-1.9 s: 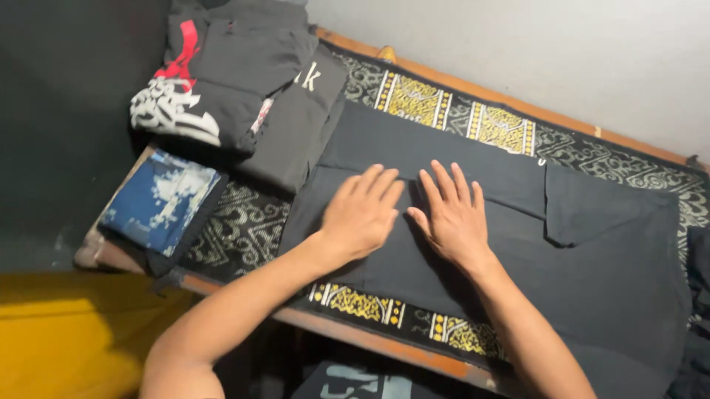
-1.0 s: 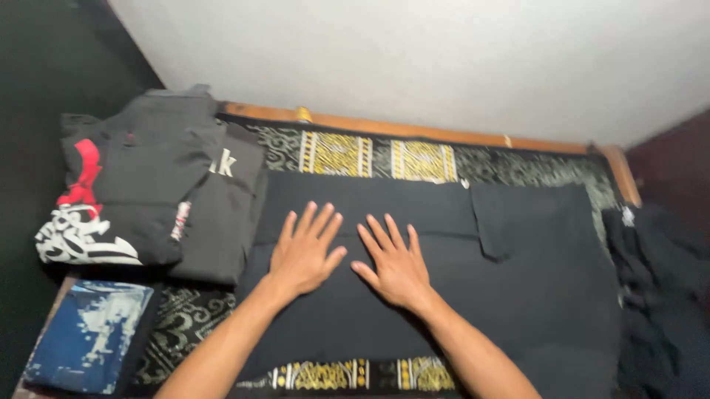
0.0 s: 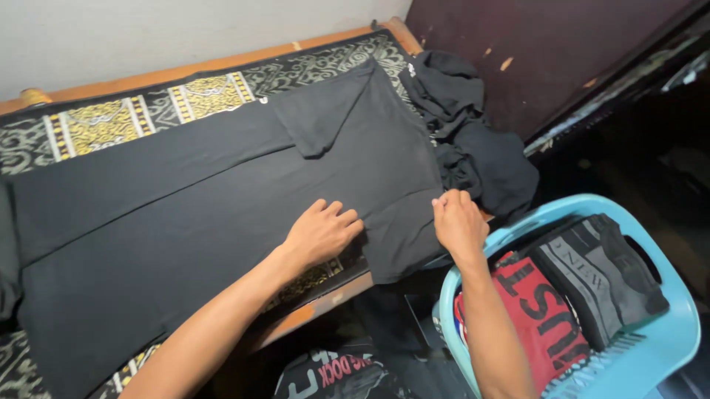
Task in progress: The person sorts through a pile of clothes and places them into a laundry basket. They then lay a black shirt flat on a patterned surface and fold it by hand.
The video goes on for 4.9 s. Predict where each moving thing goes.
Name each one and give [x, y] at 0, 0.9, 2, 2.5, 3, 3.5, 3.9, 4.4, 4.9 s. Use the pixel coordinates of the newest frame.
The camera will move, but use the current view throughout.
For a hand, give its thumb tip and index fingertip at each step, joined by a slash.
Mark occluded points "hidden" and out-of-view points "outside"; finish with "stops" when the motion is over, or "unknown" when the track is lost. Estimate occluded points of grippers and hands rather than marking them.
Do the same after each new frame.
partly folded black T-shirt: [238, 211] [224, 226] [239, 212] [239, 212] [234, 221] [221, 228] stops
stack of folded dark shirts with red and white print: [7, 249] [7, 249] [7, 249] [7, 249] [7, 249] [7, 249] [7, 249] outside [11, 226]
left hand: [348, 234]/[348, 228] [376, 234]/[376, 230] [145, 314]/[103, 286] [231, 290]/[226, 282] [70, 389]/[71, 364] [165, 277]/[149, 253] [185, 294]/[163, 255] [69, 238]/[52, 219] [1, 259]/outside
right hand: [434, 202]/[445, 204] [442, 215]/[449, 207] [345, 172]/[346, 157] [262, 280]/[262, 275] [287, 276]/[276, 271] [233, 247]/[221, 221] [247, 251]/[236, 211] [159, 223]/[147, 202] [79, 192]/[103, 152]

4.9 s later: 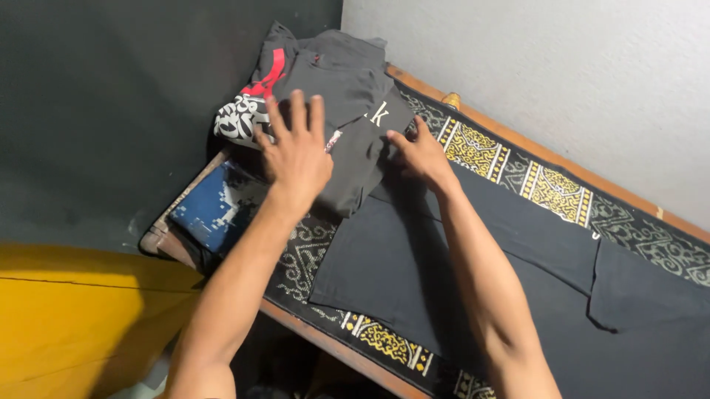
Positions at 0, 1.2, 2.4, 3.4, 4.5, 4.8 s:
stack of folded dark shirts with red and white print: [316, 111] [336, 63] [339, 88] stops
left hand: [322, 147]/[321, 97] [318, 79]/[311, 35] [353, 195]/[350, 165] [508, 389]/[528, 362] [498, 377]/[501, 372] [495, 387]/[500, 378]
right hand: [389, 136]/[418, 115] [371, 109]/[356, 111] [445, 278]/[461, 240] [591, 395]/[605, 396] [559, 328]/[592, 317] [546, 319]/[578, 301]

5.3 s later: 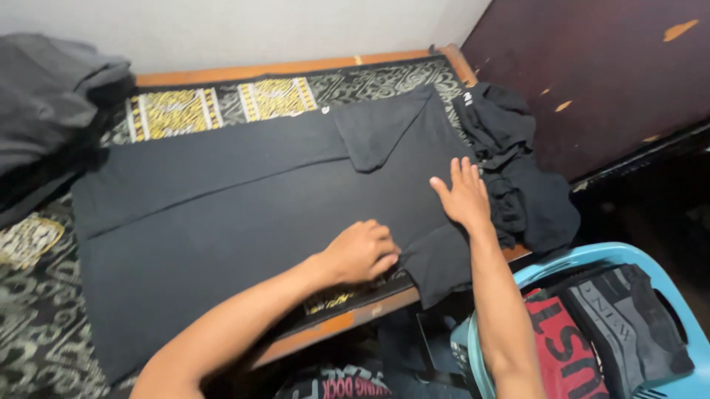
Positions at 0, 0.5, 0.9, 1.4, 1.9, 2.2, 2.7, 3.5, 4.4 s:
partly folded black T-shirt: [288, 213] [288, 213] [288, 213] [288, 213] [288, 213] [288, 213] [288, 213] [288, 213] [326, 244]
left hand: [393, 263]/[394, 255] [359, 225]/[347, 188] [216, 262]/[182, 229] [325, 245]/[325, 232] [248, 255]/[221, 218] [200, 285]/[170, 249] [184, 193]/[174, 185] [197, 176]/[179, 178] [195, 166]/[171, 158]
right hand: [434, 181]/[457, 159] [413, 188]/[427, 162] [416, 183]/[431, 157] [353, 269]/[357, 261] [356, 221]/[357, 185] [343, 227]/[344, 193] [270, 198]/[267, 182] [222, 182]/[222, 154] [259, 196]/[257, 173]

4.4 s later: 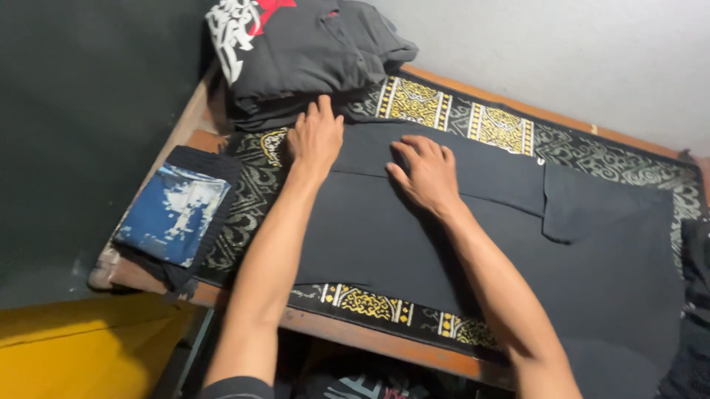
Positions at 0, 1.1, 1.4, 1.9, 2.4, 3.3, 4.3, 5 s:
partly folded black T-shirt: [483, 235] [424, 211] [430, 219] [428, 228] [489, 265] [469, 253] [462, 261] [475, 267]
left hand: [341, 118]/[325, 103] [457, 298]/[452, 286] [467, 300]/[462, 290] [481, 325]/[469, 310] [304, 239]/[275, 239] [286, 189]/[282, 180] [322, 128]/[304, 122] [360, 167]/[347, 130]
right hand: [390, 167]/[395, 145] [606, 306]/[612, 314] [618, 309]/[625, 309] [640, 320]/[651, 320] [454, 329]/[463, 315] [455, 268]/[456, 258] [425, 158]/[433, 154] [425, 190]/[440, 158]

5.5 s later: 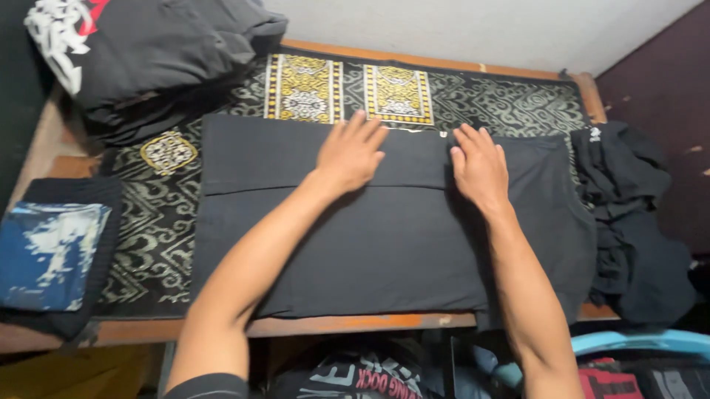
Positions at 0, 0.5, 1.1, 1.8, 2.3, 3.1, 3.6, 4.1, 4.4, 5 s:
left hand: [381, 154]/[384, 126] [386, 157]/[378, 122] [326, 136]/[317, 111] [454, 183]/[442, 139] [278, 157]/[252, 125] [437, 157]/[433, 127] [272, 148]/[248, 115] [382, 161]/[380, 131] [405, 165]/[403, 135] [255, 139]/[235, 111]

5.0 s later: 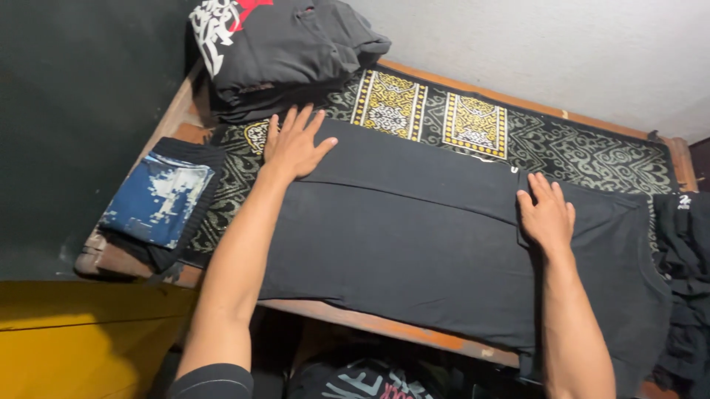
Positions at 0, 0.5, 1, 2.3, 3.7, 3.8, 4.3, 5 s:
crumpled black garment: [688, 338] [688, 338] [688, 338] [688, 338] [688, 338] [688, 338] [688, 338] outside
left hand: [334, 142]/[320, 111] [328, 136]/[326, 112] [325, 127]/[321, 103] [496, 221]/[507, 202] [491, 250]/[505, 229] [496, 249]/[510, 229] [603, 287]/[612, 269] [599, 296]/[607, 279]
right hand: [519, 192]/[530, 173] [337, 152]/[347, 122] [435, 157]/[455, 133] [533, 222]/[555, 200] [552, 243]/[575, 226] [566, 251]/[591, 236] [640, 293]/[679, 263] outside

